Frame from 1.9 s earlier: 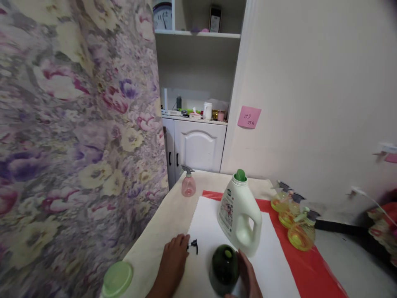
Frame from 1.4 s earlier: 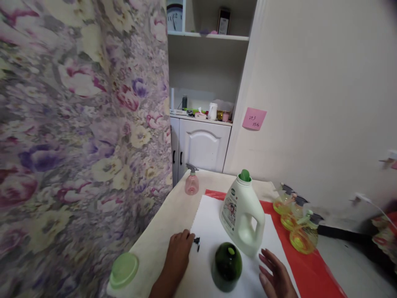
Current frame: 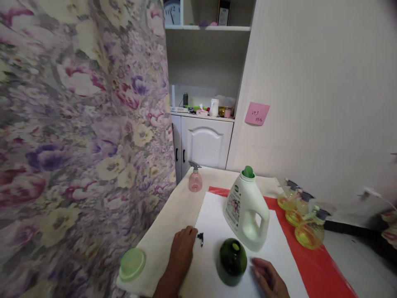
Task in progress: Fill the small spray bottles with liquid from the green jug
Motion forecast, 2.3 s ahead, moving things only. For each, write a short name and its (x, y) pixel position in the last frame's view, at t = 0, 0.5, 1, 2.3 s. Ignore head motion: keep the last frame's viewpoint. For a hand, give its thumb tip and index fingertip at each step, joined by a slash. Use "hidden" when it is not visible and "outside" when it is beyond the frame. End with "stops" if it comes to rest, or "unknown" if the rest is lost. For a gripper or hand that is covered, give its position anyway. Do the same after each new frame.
left hand: (190, 240)/(198, 235) (191, 242)/(199, 232) (203, 283)/(212, 266) outside
right hand: (256, 268)/(254, 263) (253, 272)/(251, 265) (251, 279)/(249, 269) outside

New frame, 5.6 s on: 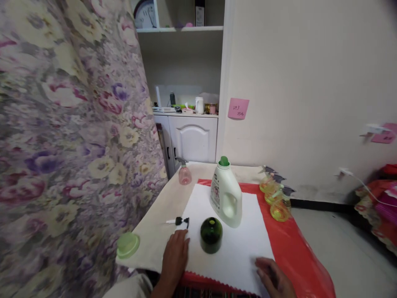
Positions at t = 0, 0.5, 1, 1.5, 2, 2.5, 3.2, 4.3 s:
pale green detergent jug: (226, 194) (226, 194) (224, 194) (260, 218) (257, 232) (253, 232) (250, 230) (249, 228)
left hand: (187, 239)/(189, 233) (185, 240)/(188, 235) (182, 243)/(187, 236) (183, 239)/(186, 236) (210, 228)/(214, 214) (210, 228)/(215, 219) stops

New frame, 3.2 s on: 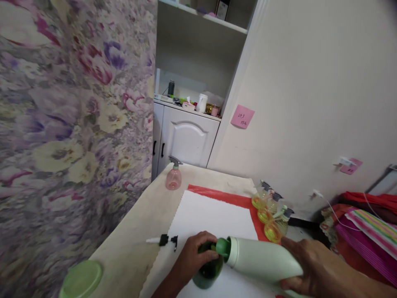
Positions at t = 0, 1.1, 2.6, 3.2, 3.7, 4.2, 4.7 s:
right hand: (282, 286)/(285, 267) (281, 280)/(284, 262) (284, 281)/(286, 262) (284, 281)/(285, 260) (285, 279)/(285, 259) (284, 279)/(287, 261) (286, 278)/(288, 263)

